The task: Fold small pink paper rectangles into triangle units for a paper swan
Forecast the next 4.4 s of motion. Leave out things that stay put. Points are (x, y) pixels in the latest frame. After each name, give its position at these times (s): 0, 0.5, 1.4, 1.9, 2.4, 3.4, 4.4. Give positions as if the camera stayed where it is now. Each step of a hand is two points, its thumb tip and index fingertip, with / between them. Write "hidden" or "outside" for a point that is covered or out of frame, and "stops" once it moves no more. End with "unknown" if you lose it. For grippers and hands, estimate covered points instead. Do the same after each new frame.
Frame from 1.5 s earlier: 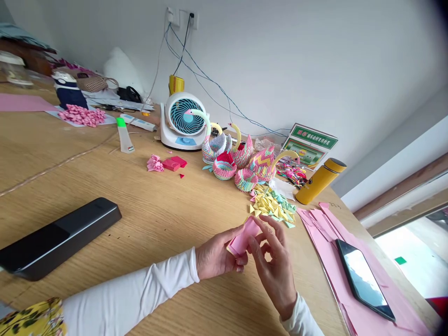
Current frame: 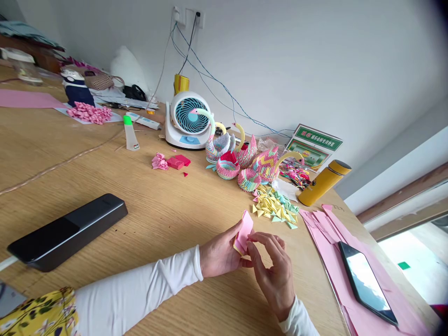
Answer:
left hand: (245, 219)/(259, 240) (252, 229)/(265, 240) (251, 227)/(261, 242) (252, 232)/(266, 244) (251, 230)/(259, 238) (255, 235)/(256, 234) (256, 239)/(265, 246)
right hand: (252, 245)/(249, 240) (256, 241)/(262, 220) (242, 253)/(253, 232) (243, 256)/(250, 244) (248, 254)/(252, 247) (263, 244)/(260, 242) (266, 247)/(265, 234)

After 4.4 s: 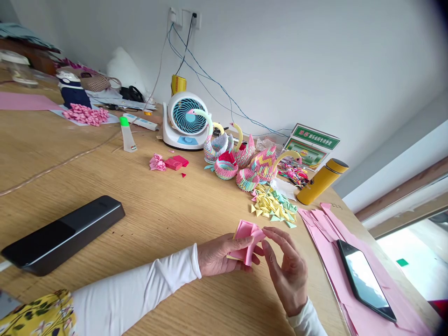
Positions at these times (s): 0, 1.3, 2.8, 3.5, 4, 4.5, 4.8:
stack of yellow and pink paper rectangles: (243, 242) (239, 275) stops
left hand: (254, 239)/(263, 246) (253, 236)/(252, 244) (250, 230)/(251, 230) (254, 230)/(250, 240) (253, 232)/(249, 238) (255, 244)/(247, 241) (257, 242)/(248, 243)
right hand: (265, 246)/(263, 234) (278, 241)/(280, 240) (268, 239)/(265, 236) (265, 244)/(264, 253) (269, 241)/(262, 239) (264, 238)/(266, 231) (257, 240)/(253, 239)

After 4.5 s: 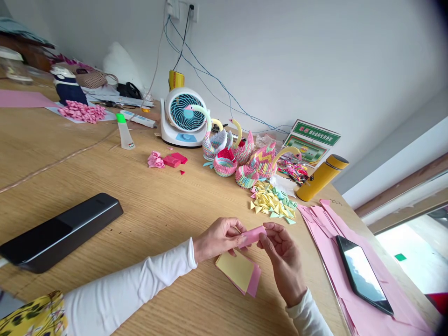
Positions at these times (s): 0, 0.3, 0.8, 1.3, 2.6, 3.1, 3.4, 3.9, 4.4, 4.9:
left hand: (254, 240)/(246, 238) (256, 238)/(247, 239) (251, 227)/(246, 227) (250, 233)/(240, 221) (251, 233)/(242, 220) (255, 236)/(258, 237) (255, 237)/(256, 237) (254, 238)/(254, 230) (254, 237)/(248, 231) (253, 236)/(248, 238)
right hand: (263, 235)/(265, 227) (256, 236)/(252, 235) (250, 239)/(247, 237) (262, 237)/(263, 230) (264, 240)/(268, 246) (260, 241)/(265, 247) (262, 240)/(266, 246) (261, 239)/(264, 244) (259, 245)/(262, 250) (259, 242)/(264, 245)

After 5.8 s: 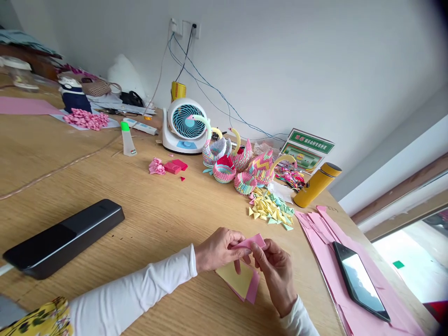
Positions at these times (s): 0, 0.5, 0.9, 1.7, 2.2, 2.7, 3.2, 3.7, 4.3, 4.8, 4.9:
small pink paper rectangle: (251, 243) (266, 236) (254, 245) (248, 240) (249, 250) (247, 244) (245, 240) (245, 242) (245, 244) stops
left hand: (256, 253)/(252, 258) (245, 241)/(240, 236) (255, 258)/(243, 259) (253, 240)/(245, 243) (251, 244)/(251, 245) (248, 237)/(249, 243) (251, 242)/(248, 242) (254, 244)/(248, 245) (252, 240)/(248, 244) stops
right hand: (252, 246)/(254, 258) (272, 236)/(276, 248) (273, 231)/(274, 243) (252, 243)/(250, 244) (256, 245)/(253, 248) (252, 248)/(248, 241) (249, 247)/(245, 243) (248, 249)/(246, 249) (252, 245)/(248, 252) stops

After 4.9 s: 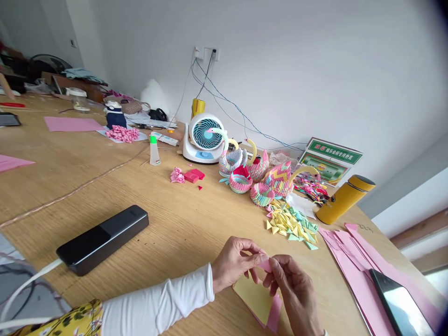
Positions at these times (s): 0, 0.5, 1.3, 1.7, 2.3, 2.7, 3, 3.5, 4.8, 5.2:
small pink paper rectangle: (265, 263) (266, 263) (268, 260) (270, 262) (271, 257) (264, 252) (262, 247) (265, 247) (272, 248) (273, 260)
left hand: (273, 259)/(267, 262) (276, 265)/(271, 263) (270, 250)/(266, 259) (271, 256)/(270, 262) (274, 262)/(264, 261) (265, 247)/(267, 262) (270, 250)/(269, 263) (271, 253)/(274, 263) (272, 253)/(270, 258) (276, 261)/(270, 266)
right hand: (273, 263)/(267, 268) (275, 263)/(271, 268) (278, 259)/(269, 256) (279, 259)/(270, 250) (279, 258)/(269, 260) (275, 267)/(267, 261) (273, 269)/(264, 261) (275, 261)/(271, 260) (268, 262)/(270, 267) (279, 260)/(275, 252)

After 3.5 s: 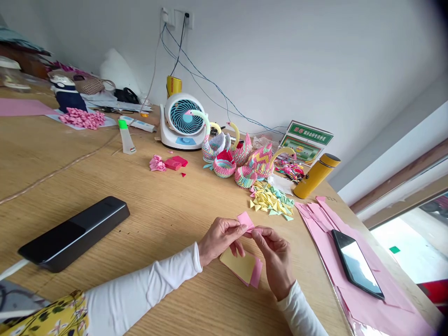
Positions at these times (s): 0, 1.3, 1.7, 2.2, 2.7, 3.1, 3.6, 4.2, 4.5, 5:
small pink paper rectangle: (246, 223) (252, 223) (254, 232) (250, 237) (250, 238) (250, 239) (250, 239) (251, 236) (252, 231) (253, 230)
left hand: (251, 227)/(254, 235) (251, 227)/(251, 232) (255, 233)/(251, 239) (252, 231)/(251, 237) (253, 231)/(250, 238) (254, 236)/(249, 236) (255, 237)/(252, 237) (252, 229)/(248, 230) (251, 229)/(245, 225) (253, 234)/(247, 227)

